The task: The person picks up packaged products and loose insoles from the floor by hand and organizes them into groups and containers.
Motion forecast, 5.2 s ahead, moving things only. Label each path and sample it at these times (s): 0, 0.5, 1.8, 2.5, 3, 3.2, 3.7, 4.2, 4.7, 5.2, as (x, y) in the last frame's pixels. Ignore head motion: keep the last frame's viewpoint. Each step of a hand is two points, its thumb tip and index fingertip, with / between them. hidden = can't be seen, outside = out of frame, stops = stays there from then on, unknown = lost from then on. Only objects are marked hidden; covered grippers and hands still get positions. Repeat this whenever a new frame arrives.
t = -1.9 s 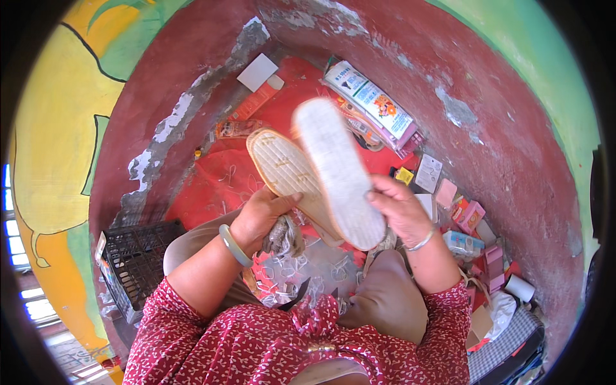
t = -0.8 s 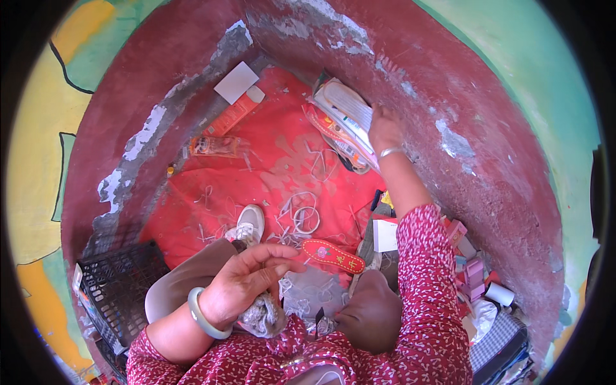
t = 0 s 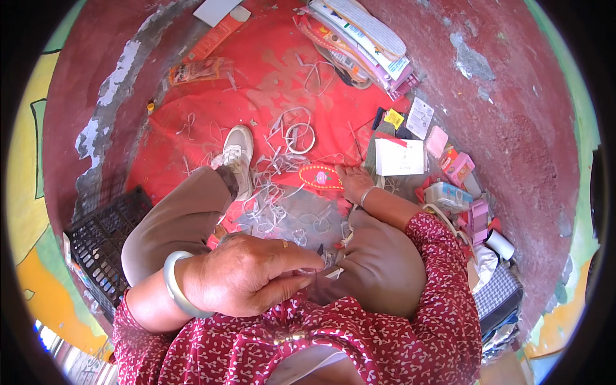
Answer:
red embroidered insole: (328, 178) (369, 6) (377, 29) stops
grey rag: hidden hidden hidden (162, 206) (167, 171) (173, 168) (203, 140) (206, 108) stops
open cardboard box: (463, 280) (463, 280) (463, 280) (463, 280) (432, 261) (437, 269) (425, 361) (402, 363) (386, 364) (378, 362)
left hand: (302, 282)/(319, 266) (300, 269)/(314, 248) (322, 229)/(325, 217) (146, 156)/(163, 135) (149, 120)/(164, 96) (160, 118)/(175, 97) (200, 86)/(221, 70) (217, 59)/(235, 50) (213, 60)/(228, 53) (207, 61)/(219, 56)
right hand: (341, 193)/(340, 166) (383, 37)/(392, 19) (403, 206)/(403, 200) (440, 310)/(446, 307) (427, 284)/(428, 284) (433, 293)/(430, 292) (406, 353)/(405, 351) (389, 353)/(388, 348) (369, 355)/(368, 350) (374, 323)/(380, 326)

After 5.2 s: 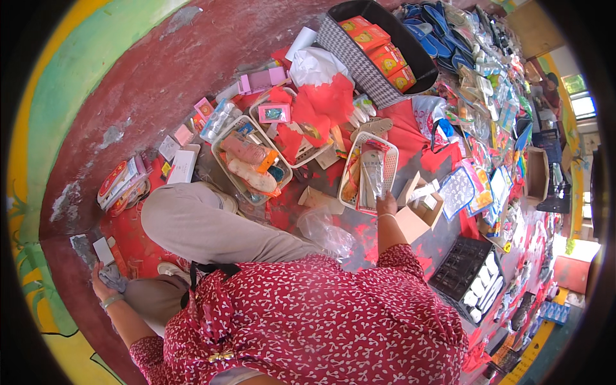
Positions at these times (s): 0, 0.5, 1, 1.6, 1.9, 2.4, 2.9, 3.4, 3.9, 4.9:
grey rag: (113, 277) (113, 292) (114, 290) (128, 260) (110, 252) (109, 255) (114, 253) (110, 261) (110, 259) (143, 239)
red illustrated insole packet: (372, 176) (369, 167) (382, 172) (204, 116) (66, 256) (71, 263) (66, 258) (66, 265) (64, 265) (76, 285)
brown insoles in clear packet: (373, 174) (368, 167) (379, 174) (218, 90) (64, 251) (64, 250) (73, 221) (64, 184) (52, 214) (73, 281)
left hand: (95, 266)/(97, 261) (97, 280)/(98, 276) (96, 275)/(97, 270) (105, 231)/(113, 219) (78, 236)/(86, 214) (90, 244)/(91, 226) (90, 234)/(91, 218) (86, 242)/(86, 228) (87, 238)/(86, 228) (114, 227)/(123, 222)
right hand: (376, 197)/(386, 189) (355, 194)/(373, 192) (382, 196)/(384, 197) (280, 136)/(273, 124) (107, 219)/(90, 208) (106, 230)/(90, 197) (110, 182)/(109, 177) (114, 127)/(108, 127) (105, 138)/(102, 140) (125, 237)/(111, 224)

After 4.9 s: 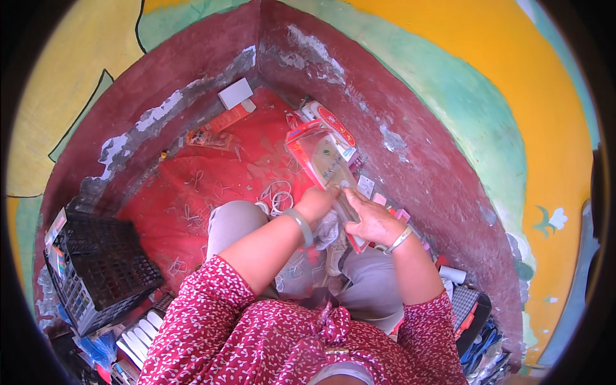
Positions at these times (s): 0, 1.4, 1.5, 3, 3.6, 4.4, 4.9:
grey rag: (327, 229) hidden hidden (295, 233) (306, 225) (302, 187) (279, 165)
red illustrated insole packet: (319, 173) (292, 161) (293, 160) (316, 172) stops
brown insoles in clear packet: (333, 174) (298, 156) (298, 156) (307, 164) stops
white plastic basket of insoles: hidden hidden hidden (373, 365) (387, 328) (395, 280) (395, 280)
beige patterned insoles: (432, 364) (432, 364) (432, 364) (432, 364) (432, 364) (414, 346) (414, 342)
left hand: (338, 187)/(337, 194) (290, 198)/(301, 190) (289, 200)/(300, 192) (321, 204)/(320, 204) (335, 193)/(337, 192) (332, 158)/(325, 157) (305, 140)/(300, 144)
right hand: (346, 226)/(346, 191) (299, 178)/(298, 164) (299, 176)/(298, 163) (342, 367)/(340, 362) (363, 354)/(365, 349) (380, 343)/(389, 341) (394, 336)/(399, 335)

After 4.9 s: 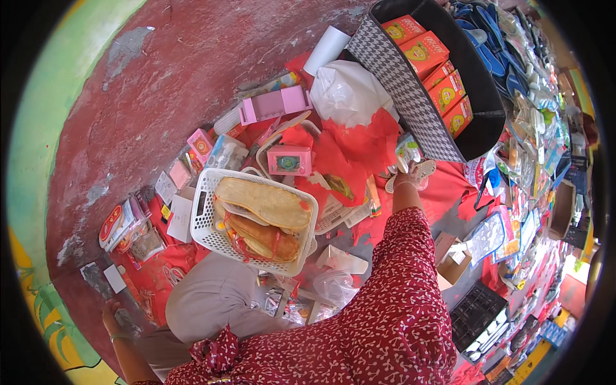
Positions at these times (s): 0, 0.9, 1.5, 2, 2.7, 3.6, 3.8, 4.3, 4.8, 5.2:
grey rag: (126, 321) (141, 317) (148, 333) (128, 352) (117, 344) (128, 344) (131, 338) (133, 339) (133, 335) (135, 328)
beige patterned insoles: (411, 176) (383, 227) (392, 291) hidden (78, 354) (104, 331) hidden hidden hidden (103, 376)
thin translucent plastic bag: hidden hidden (414, 191) (99, 340) (92, 328) (106, 326) (109, 316) (101, 309) stops
red embroidered insole (花开): hidden hidden hidden (102, 341) (93, 328) (107, 328) (111, 317) (105, 312) stops
red embroidered insole (富贵): hidden hidden hidden (101, 340) (92, 328) (107, 327) (110, 316) (104, 311) stops
left hand: (108, 301)/(112, 301) (122, 296)/(126, 292) (123, 313)/(125, 306) (94, 338)/(91, 328) (96, 338)/(95, 331) (104, 331)/(103, 325) (105, 322)/(105, 315) (104, 321)/(106, 308) (106, 318)/(107, 308) (108, 311)/(109, 303)
right hand: (400, 170)/(405, 159) (378, 219)/(393, 217) (408, 239)/(408, 217) (95, 347)/(77, 321) (68, 281)/(62, 264) (97, 259)/(100, 236) (115, 321)/(96, 296) (91, 301)/(95, 296) (86, 294)/(86, 289) (91, 300)/(94, 298)

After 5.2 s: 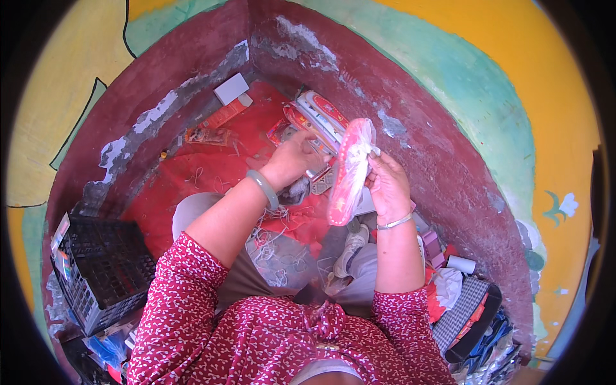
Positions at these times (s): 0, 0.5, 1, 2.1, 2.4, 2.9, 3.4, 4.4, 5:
grey rag: (294, 190) (304, 188) (286, 165) (296, 187) (301, 188) (296, 176) (302, 193) (314, 219) (292, 180)
thin translucent plastic bag: (353, 168) (334, 163) (343, 167) (352, 173) (356, 163) (343, 161) (326, 159) (358, 189) (355, 163)
red embroidered insole (花开): (349, 172) (333, 165) (346, 174) (354, 187) hidden hidden hidden hidden (333, 177)
red embroidered insole (富贵): (351, 172) (335, 165) (348, 174) (356, 187) hidden hidden hidden hidden (335, 178)
left hand: (325, 155)/(322, 150) (329, 152)/(331, 153) (303, 120)/(306, 124) (322, 153)/(328, 155) (324, 153)/(333, 144) (309, 123)/(317, 131) (329, 146)/(341, 150) (353, 190)/(366, 190) (323, 138)/(325, 137)
right hand: (372, 154)/(364, 152) (355, 159)/(352, 158) (355, 173)/(354, 170) (382, 158)/(385, 154) (390, 156)/(390, 148) (386, 173)/(389, 169) (345, 167)/(338, 156) (316, 189)/(314, 167) (351, 160)/(354, 141)

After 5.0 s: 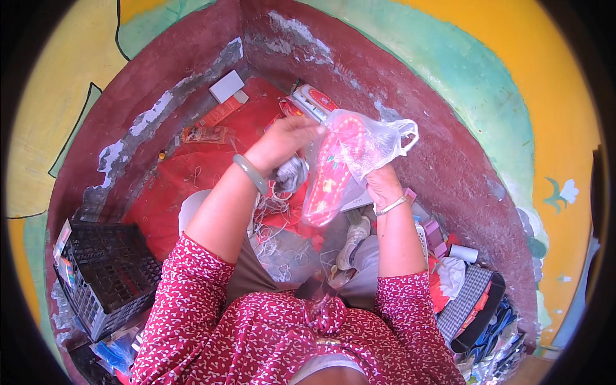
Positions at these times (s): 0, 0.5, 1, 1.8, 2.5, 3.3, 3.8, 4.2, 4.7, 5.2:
grey rag: (292, 173) (281, 158) (269, 179) (301, 206) (297, 198) (304, 203) (303, 192) (304, 193) (304, 195) (299, 200)
thin translucent plastic bag: (354, 154) (328, 142) (291, 185) (287, 199) (281, 217) stops
red embroidered insole (花开): (332, 169) (377, 150) (406, 151) (355, 161) (340, 141) (337, 146) (331, 134) (333, 138) (328, 145) (324, 153)
red embroidered insole (富贵): (334, 169) (377, 148) (406, 148) (357, 161) (370, 158) (341, 145) (380, 141) (366, 137) (350, 145) (334, 152)
left hand: (321, 131)/(322, 129) (281, 113)/(284, 121) (284, 150)/(279, 151) (351, 192)/(353, 179) (335, 158)/(347, 163) (343, 170)/(353, 163) (336, 162)/(344, 151) (339, 164)/(348, 152) (335, 161)/(342, 154) (333, 163)/(339, 158)
right hand: (350, 152)/(352, 132) (404, 143)/(401, 138) (447, 164)/(441, 155) (378, 149)/(371, 129) (395, 153)/(374, 136) (358, 155)/(358, 147) (390, 147)/(389, 146) (377, 147)/(373, 145) (359, 153)/(359, 150) (343, 159)/(343, 155)

